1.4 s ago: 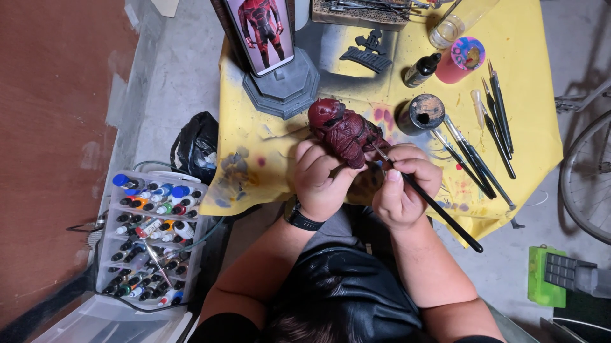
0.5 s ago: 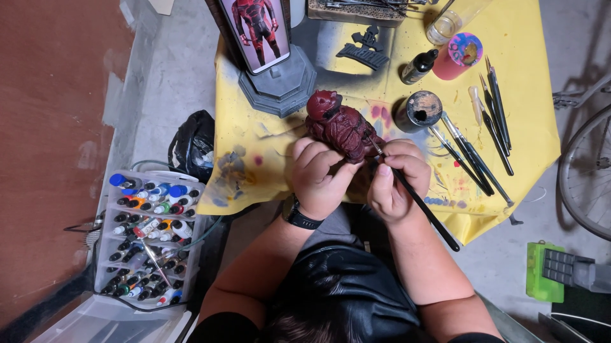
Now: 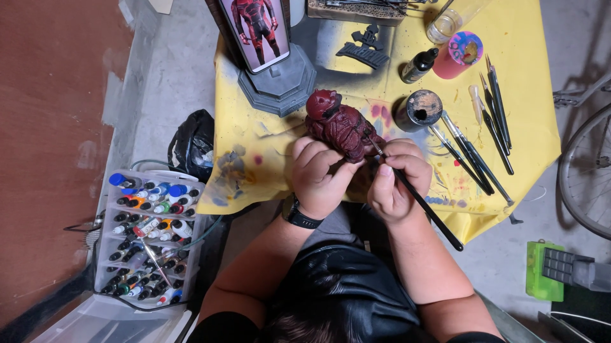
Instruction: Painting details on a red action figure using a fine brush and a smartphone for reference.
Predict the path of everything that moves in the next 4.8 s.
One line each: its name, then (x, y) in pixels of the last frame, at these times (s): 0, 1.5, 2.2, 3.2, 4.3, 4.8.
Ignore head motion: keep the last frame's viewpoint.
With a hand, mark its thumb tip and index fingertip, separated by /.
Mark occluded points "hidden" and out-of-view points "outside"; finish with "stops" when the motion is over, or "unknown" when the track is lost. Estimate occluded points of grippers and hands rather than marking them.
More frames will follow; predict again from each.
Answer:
black fine paintbrush: (419, 198) (420, 201) (415, 210) stops
right hand: (388, 167)/(389, 163) (386, 168)/(387, 164) (382, 181)/(383, 176) stops

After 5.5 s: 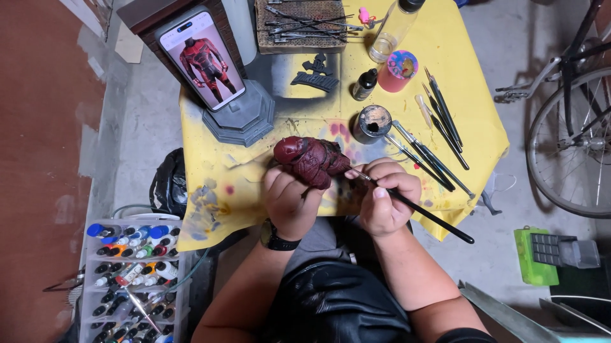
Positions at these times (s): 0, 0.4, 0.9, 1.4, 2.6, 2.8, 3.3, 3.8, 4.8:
dark red action figure: (313, 160) (302, 151) (330, 142) (394, 106) (388, 94) (381, 95) (382, 96) (384, 93) (335, 126)
black fine paintbrush: (415, 207) (409, 202) (394, 194) (440, 180) (423, 165) (417, 166) (423, 166) (426, 168) (390, 190)
left hand: (321, 174)/(311, 187) (322, 177)/(305, 179) (344, 182)/(327, 176) (353, 254)/(347, 258) (270, 212)/(269, 210) (264, 220)/(263, 218) (261, 225)/(261, 224) (293, 212)/(292, 213) (322, 187)/(291, 150)
right hand: (381, 188)/(382, 186) (403, 171)/(394, 166) (349, 184)/(388, 164) (397, 159)/(445, 164) (383, 138)/(428, 150) (377, 141)/(421, 150) (381, 145)/(431, 149) (385, 146)/(436, 149) (343, 175)/(397, 170)

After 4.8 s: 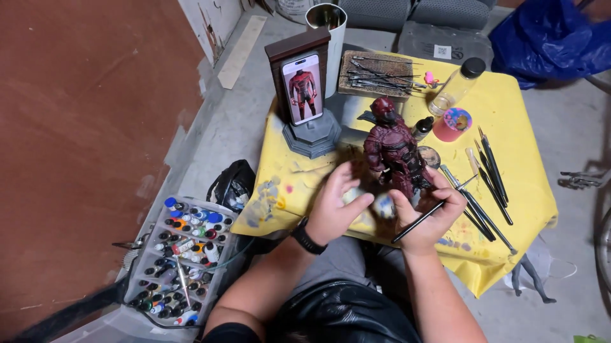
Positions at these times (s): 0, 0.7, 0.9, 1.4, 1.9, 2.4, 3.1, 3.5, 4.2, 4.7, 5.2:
dark red action figure: (394, 149) (380, 149) (379, 150) (380, 125) (389, 111) (393, 111) (388, 106) stops
black fine paintbrush: (432, 210) (411, 211) (410, 210) (434, 217) (496, 211) (487, 215) (477, 211) stops
left hand: (371, 198)/(352, 164) (361, 168)/(367, 157) (362, 165)/(367, 155) (360, 131)/(367, 123) (369, 115)/(376, 105) (373, 117)/(380, 106) (368, 115)/(375, 103) (367, 115)/(374, 103) (367, 114)/(374, 103) (368, 115)/(376, 109) (370, 115)/(378, 108)
right hand: (392, 189)/(441, 195) (375, 189)/(418, 197) (373, 188)/(415, 196) (412, 196)/(439, 199) (483, 186)/(492, 186) (479, 192)/(484, 193) (465, 191)/(472, 191) stops

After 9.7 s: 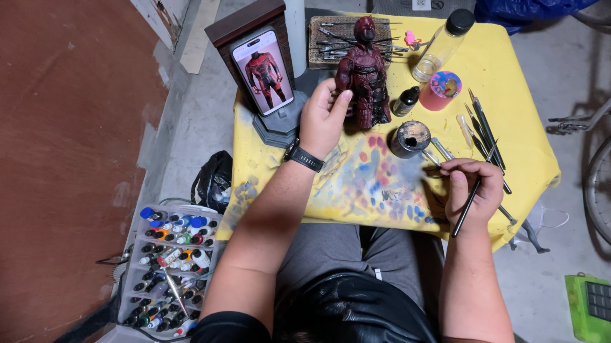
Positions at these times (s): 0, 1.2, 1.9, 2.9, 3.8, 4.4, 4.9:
dark red action figure: (364, 74) (365, 78) (364, 78) (363, 76) (363, 76) (364, 81) (366, 88)

